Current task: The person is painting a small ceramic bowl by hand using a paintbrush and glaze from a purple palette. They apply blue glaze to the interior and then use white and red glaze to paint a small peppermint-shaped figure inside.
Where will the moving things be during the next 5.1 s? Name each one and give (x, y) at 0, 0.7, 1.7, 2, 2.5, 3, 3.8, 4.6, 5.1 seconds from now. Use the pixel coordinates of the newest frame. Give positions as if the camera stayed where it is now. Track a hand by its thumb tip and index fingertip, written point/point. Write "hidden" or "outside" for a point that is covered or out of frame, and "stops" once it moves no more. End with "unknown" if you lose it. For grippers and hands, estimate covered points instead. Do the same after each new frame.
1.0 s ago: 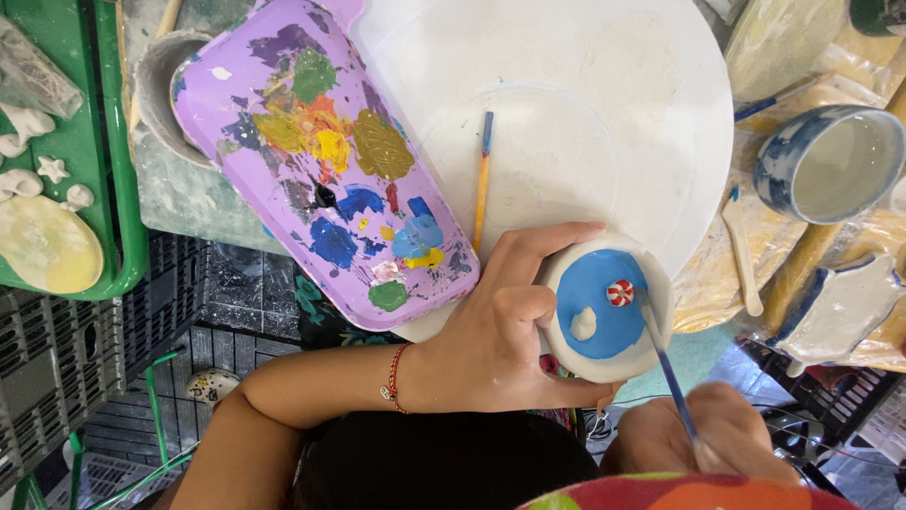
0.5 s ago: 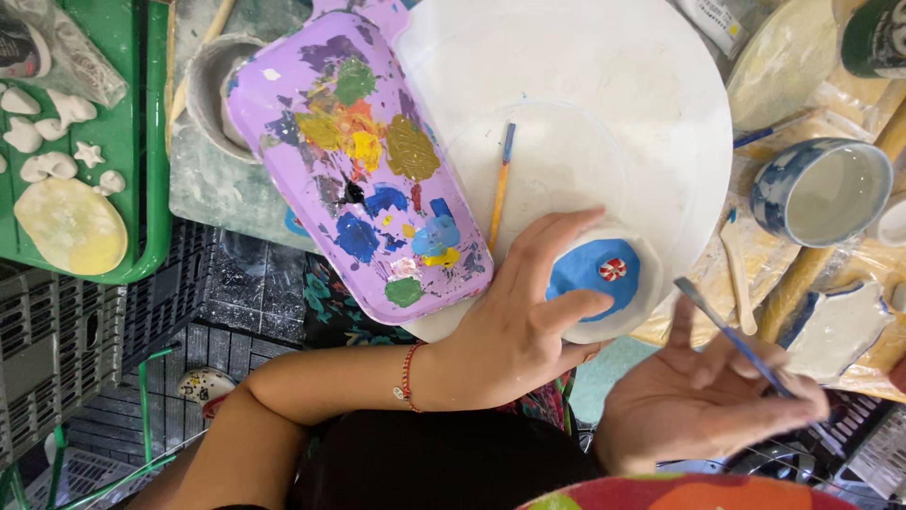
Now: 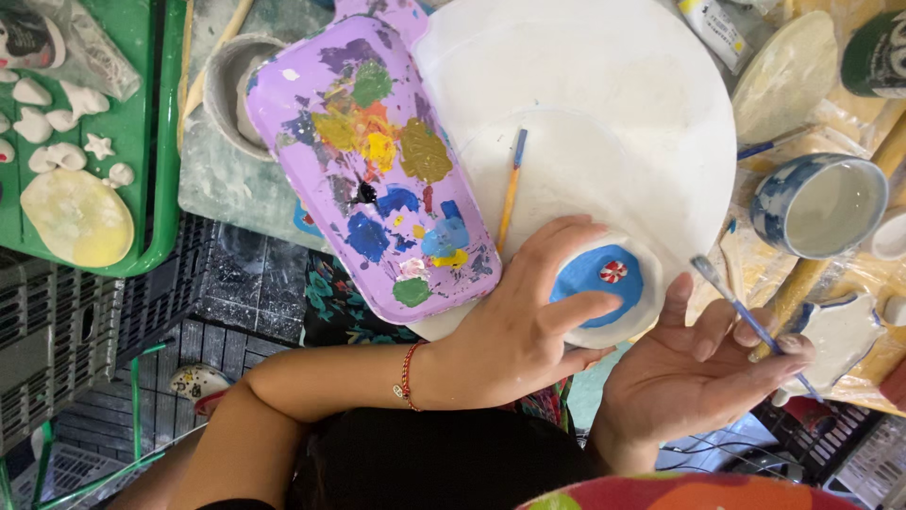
small white ceramic bowl with blue interior: (602, 288) (606, 307) (598, 303) (591, 298) (603, 299) (595, 324) (579, 315) (600, 314) (587, 331)
long blue-handled paintbrush: (757, 327) (850, 411) (698, 336) (775, 444) (717, 371) (652, 288) (622, 276) (698, 310) (756, 407)
left hand: (604, 349)/(617, 295) (588, 355)/(602, 345) (592, 365)/(597, 333) (590, 362)/(590, 326) (582, 352)/(573, 332) (583, 355)/(590, 328) (569, 355)/(564, 328) (575, 367)/(582, 335) (591, 410)/(547, 325)
right hand: (797, 372)/(761, 330) (759, 480)/(779, 431) (591, 362)/(623, 348) (700, 380)/(718, 403) (886, 427)/(900, 380) (669, 289)/(679, 252) (616, 258)/(622, 238) (729, 314)/(720, 299) (769, 417)/(769, 408)

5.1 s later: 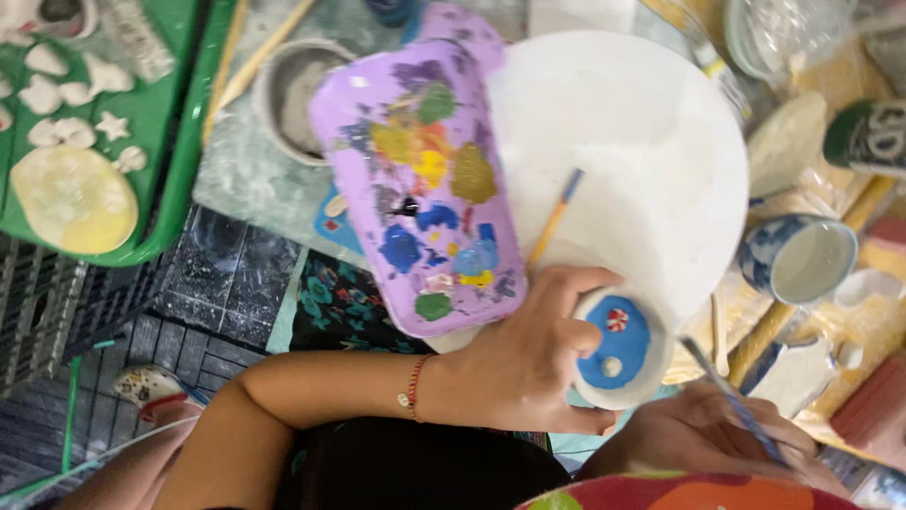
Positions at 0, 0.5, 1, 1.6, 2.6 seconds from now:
long blue-handled paintbrush: (750, 422) (730, 425) (725, 383) (728, 383) (717, 403)
left hand: (615, 421)/(590, 337) (627, 425)/(606, 332) (629, 422)/(608, 329) (624, 422)/(602, 324) (628, 423)/(609, 321)
right hand: (764, 431)/(760, 424) (732, 425)/(741, 405) (736, 386)/(715, 367) (732, 380)/(714, 365) (733, 400)/(725, 389)

